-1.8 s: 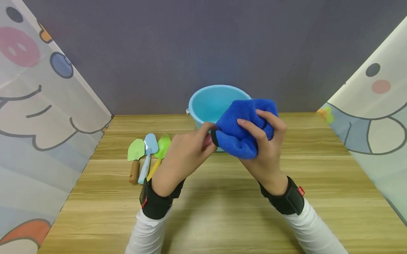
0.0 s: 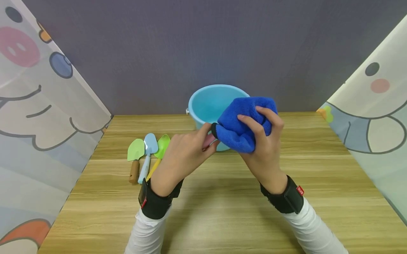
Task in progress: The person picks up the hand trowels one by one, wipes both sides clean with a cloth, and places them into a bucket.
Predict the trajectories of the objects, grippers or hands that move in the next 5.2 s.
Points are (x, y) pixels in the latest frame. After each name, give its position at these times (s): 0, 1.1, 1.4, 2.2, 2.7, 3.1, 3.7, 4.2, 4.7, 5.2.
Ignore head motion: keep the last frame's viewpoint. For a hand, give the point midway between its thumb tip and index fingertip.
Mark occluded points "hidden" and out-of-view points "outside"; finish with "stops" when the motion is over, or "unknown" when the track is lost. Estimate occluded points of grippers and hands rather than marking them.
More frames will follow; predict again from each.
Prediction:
blue cloth with black trim: (244, 123) (248, 120) (249, 120) (257, 116) (262, 114) (263, 113) (260, 114) (260, 114) (262, 112) (271, 110)
purple trowel with pink handle: (210, 140) (214, 136) (215, 135) (221, 130) (221, 128) (221, 128) (218, 127) (218, 127) (218, 125) (216, 121)
left hand: (212, 138) (215, 139) (215, 139) (214, 139) (212, 138) (210, 137) (208, 136) (207, 135) (207, 134) (203, 134)
right hand: (236, 128) (242, 124) (243, 123) (252, 117) (257, 113) (256, 113) (255, 114) (255, 114) (258, 112) (266, 110)

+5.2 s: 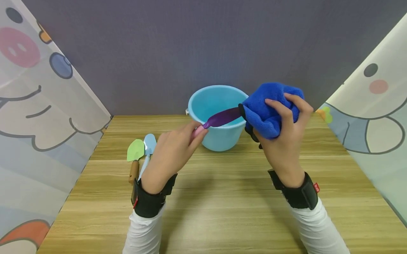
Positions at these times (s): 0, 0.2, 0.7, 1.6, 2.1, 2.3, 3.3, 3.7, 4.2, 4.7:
blue cloth with black trim: (270, 111) (275, 110) (269, 121) (230, 134) (231, 134) stops
purple trowel with pink handle: (215, 121) (215, 119) (215, 122) (203, 136) (205, 137) (205, 136) stops
right hand: (265, 110) (270, 110) (264, 121) (223, 141) (222, 139) (223, 138) (226, 138) stops

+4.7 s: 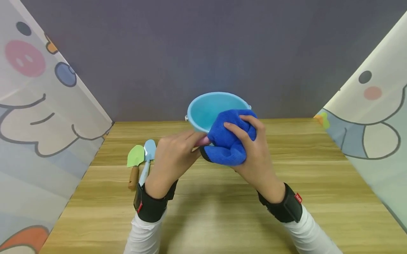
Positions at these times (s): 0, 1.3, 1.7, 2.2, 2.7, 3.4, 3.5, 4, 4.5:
blue cloth with black trim: (230, 138) (231, 135) (233, 134) (242, 128) (251, 123) (251, 124) stops
purple trowel with pink handle: (205, 141) (207, 139) (208, 138) (214, 137) (212, 131) (207, 118) (207, 115) (219, 117) (222, 116)
left hand: (206, 142) (205, 143) (205, 140) (202, 141) (199, 136) (193, 128) (192, 126) (209, 118) (216, 115)
right hand: (223, 143) (225, 141) (228, 136) (237, 130) (248, 122) (249, 123) stops

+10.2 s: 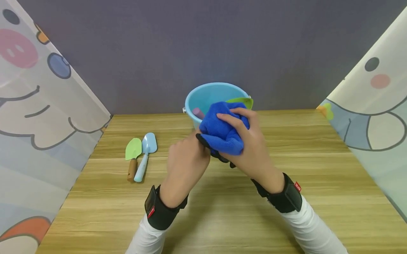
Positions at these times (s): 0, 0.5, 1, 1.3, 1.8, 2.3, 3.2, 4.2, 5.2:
blue cloth with black trim: (221, 128) (221, 128) (222, 127) (225, 126) (230, 122) (236, 117) (246, 111) (258, 107) (259, 106)
green trowel with yellow handle: (238, 103) (238, 103) (240, 102) (243, 100) (208, 137) (213, 129) (218, 125) stops
left hand: (201, 146) (201, 144) (202, 144) (204, 144) (209, 140) (210, 137) (209, 139) (209, 139) (205, 141)
right hand: (217, 132) (218, 131) (219, 131) (222, 129) (228, 125) (234, 118) (244, 112) (257, 104) (259, 103)

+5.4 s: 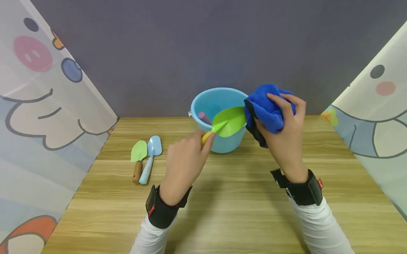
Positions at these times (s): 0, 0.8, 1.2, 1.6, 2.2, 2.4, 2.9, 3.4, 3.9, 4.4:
blue cloth with black trim: (266, 110) (273, 107) (276, 106) (284, 109) (256, 127) (243, 134) (230, 140) stops
green trowel with yellow handle: (223, 125) (218, 117) (217, 117) (220, 120) (217, 119) (216, 117) (222, 106) (230, 103) (233, 104) (234, 104)
left hand: (208, 143) (203, 131) (202, 129) (205, 132) (207, 129) (208, 128) (206, 129) (203, 131) (207, 133) (208, 132)
right hand: (266, 106) (274, 104) (277, 104) (287, 103) (256, 126) (242, 136) (227, 147) stops

